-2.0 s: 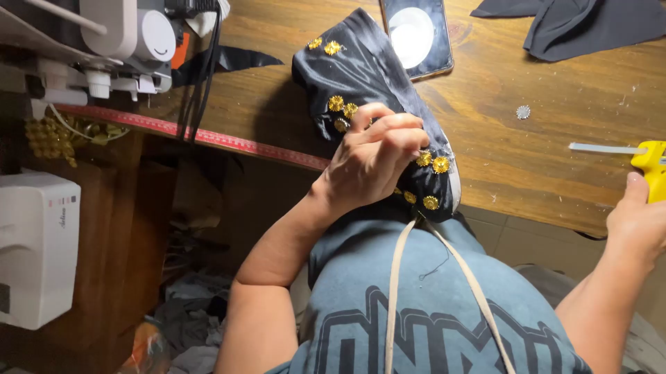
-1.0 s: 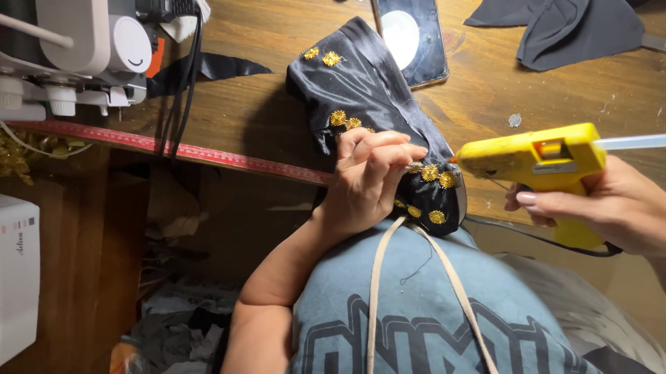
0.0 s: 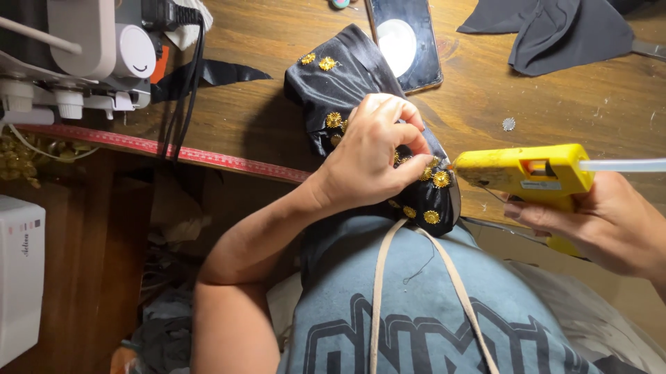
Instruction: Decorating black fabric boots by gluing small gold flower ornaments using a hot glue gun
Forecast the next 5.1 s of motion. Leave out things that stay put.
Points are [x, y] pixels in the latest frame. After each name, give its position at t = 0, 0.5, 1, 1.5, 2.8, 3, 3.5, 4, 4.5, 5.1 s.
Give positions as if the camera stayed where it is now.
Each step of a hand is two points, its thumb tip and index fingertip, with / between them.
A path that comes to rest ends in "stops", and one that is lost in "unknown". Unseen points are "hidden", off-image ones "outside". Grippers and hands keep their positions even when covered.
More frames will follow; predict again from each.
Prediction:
yellow hot glue gun: [533, 177] [548, 186] [564, 193] [573, 206] [562, 202] [559, 202] [629, 167] [659, 154] [655, 178] [655, 178]
left hand: [428, 157]/[421, 158] [436, 164]/[432, 160] [428, 151]/[441, 147] [433, 190]/[446, 163] [433, 228]/[437, 167] [439, 214]/[438, 167] [513, 98]/[463, 105] unknown
right hand: [522, 213]/[505, 197] [531, 223]/[519, 195] [541, 224]/[533, 195] [543, 240]/[535, 205] [539, 233]/[526, 208] [534, 235]/[528, 200] [596, 172]/[595, 177] [624, 167]/outside [625, 195]/outside [480, 102]/[496, 100]

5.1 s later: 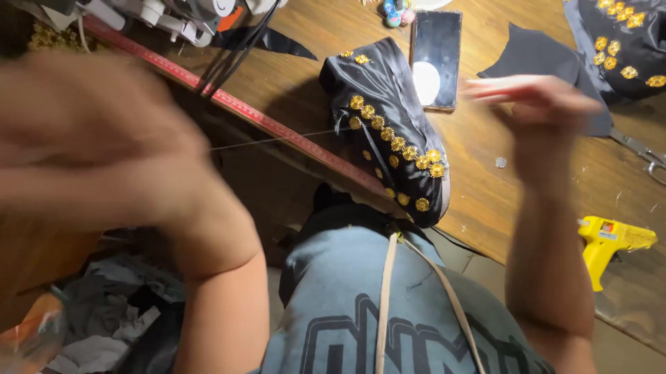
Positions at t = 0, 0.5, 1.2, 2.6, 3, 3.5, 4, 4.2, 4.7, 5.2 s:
black satin boot with gold flowers: [391, 127] [391, 127] [393, 123] [384, 118] [385, 99] stops
yellow hot glue gun: [608, 239] [608, 239] [608, 239] [608, 239] [608, 239] [596, 242] [529, 161] [510, 160] [505, 154] [506, 152]
left hand: outside/[89, 150] [287, 135]/[264, 127] [392, 87]/[359, 20] [358, 86]/[337, 35] [325, 101]/[286, 79] [396, 159]/[387, 150] [430, 143]/[431, 135] [429, 144]/[430, 134] [434, 142]/[428, 127] [421, 139]/[432, 134]
right hand: [479, 107]/[491, 109] [462, 217]/[480, 176] [400, 213]/[434, 156] [400, 231]/[468, 170] [612, 286]/[603, 279] [574, 260]/[580, 265] [492, 189]/[469, 169] [475, 184]/[459, 172] [464, 175]/[456, 188] [466, 171]/[458, 188]

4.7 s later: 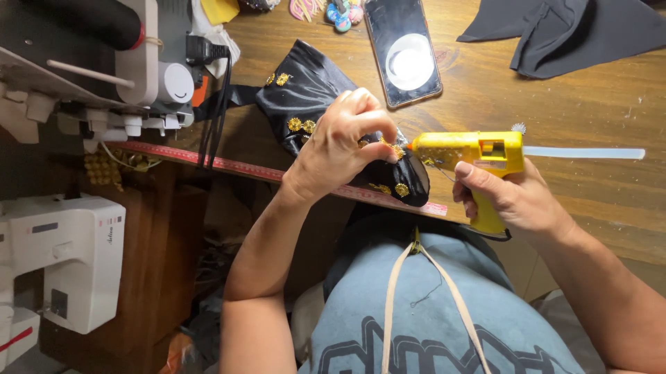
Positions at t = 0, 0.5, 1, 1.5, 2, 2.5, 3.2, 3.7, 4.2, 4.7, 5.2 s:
black satin boot with gold flowers: outside outside outside outside outside outside outside outside outside [664, 140] [514, 268]
yellow hot glue gun: [477, 158] [477, 156] [488, 180] [548, 184] outside outside outside stops
left hand: [404, 156]/[391, 144] [388, 158]/[396, 151] [392, 161]/[400, 152] [388, 162]/[399, 155] [386, 157]/[399, 153] [384, 150]/[399, 156] [376, 257]/[373, 256] [333, 298]/[321, 310] [463, 273]/[438, 257] [511, 245]/[460, 197] [433, 271]/[400, 236]
right hand: [460, 170]/[458, 183] [459, 167]/[459, 186] [469, 196]/[456, 192] [534, 194]/[508, 176] [636, 195]/outside [653, 176]/outside outside outside outside outside [621, 265]/[665, 253]

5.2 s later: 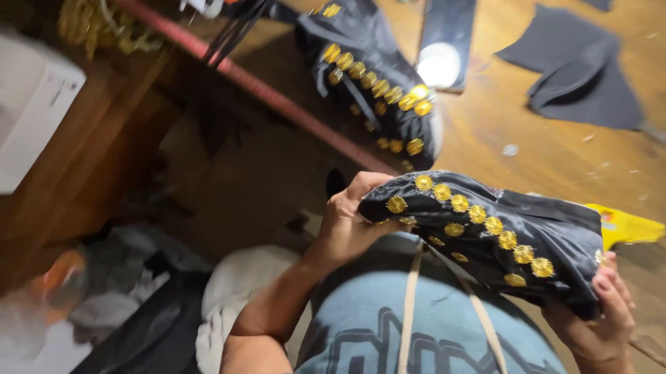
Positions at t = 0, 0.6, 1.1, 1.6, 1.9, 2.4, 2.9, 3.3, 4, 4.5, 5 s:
black satin boot with gold flowers: [487, 235] [472, 221] [500, 216] [565, 238] [574, 239] [581, 197] [578, 197] [584, 197] [602, 190] [615, 201] [594, 211]
yellow hot glue gun: [624, 226] [624, 226] [623, 309] [634, 305] [648, 301] [630, 231] [611, 206] [620, 206] outside outside [665, 268]
left hand: [409, 227]/[392, 185] [411, 230]/[395, 187] [430, 238]/[420, 181] [489, 211]/[479, 167] [490, 212]/[483, 167] [488, 215]/[487, 167] [489, 213]/[489, 168] [491, 213]/[491, 167] [490, 213]/[488, 166] [486, 229]/[485, 179] [477, 235]/[472, 186]
right hand: [543, 292]/[583, 286] [576, 279]/[617, 269] [638, 292]/[634, 301] outside/[663, 333] [660, 337]/[596, 290] [623, 262]/[573, 231] [593, 228]/[567, 216] [593, 233]/[571, 245] outside [644, 287]/outside outside

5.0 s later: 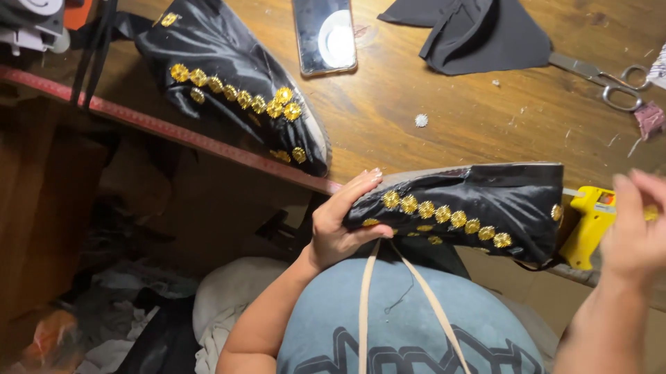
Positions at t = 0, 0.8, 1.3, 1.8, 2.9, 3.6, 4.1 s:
black satin boot with gold flowers: [460, 210] [453, 214] [436, 222] [438, 221] stops
small gold flower ornament: hidden [429, 129] [408, 185] stops
left hand: [388, 234]/[372, 182] [387, 233]/[370, 181] [388, 229]/[374, 180] [387, 230]/[378, 183] [387, 231]/[377, 184] [386, 227]/[386, 207] [389, 224]/[384, 203]
right hand: [615, 175]/[627, 175] [421, 138]/[429, 135] [411, 190]/[404, 188] [426, 202]/[408, 192] [417, 226]/[413, 211] [410, 229]/[414, 213] [409, 226]/[414, 208]

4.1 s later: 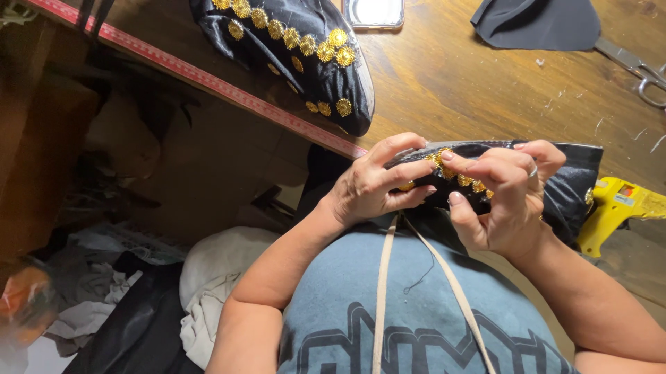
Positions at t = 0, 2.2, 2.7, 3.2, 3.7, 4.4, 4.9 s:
black satin boot with gold flowers: [481, 189] [530, 185] [530, 185] [512, 185] [519, 183] [535, 181] [520, 185]
left hand: [430, 188]/[433, 163] [506, 211]/[529, 173] [342, 203]/[335, 206] [412, 188]/[405, 138] [419, 174]/[410, 134] stops

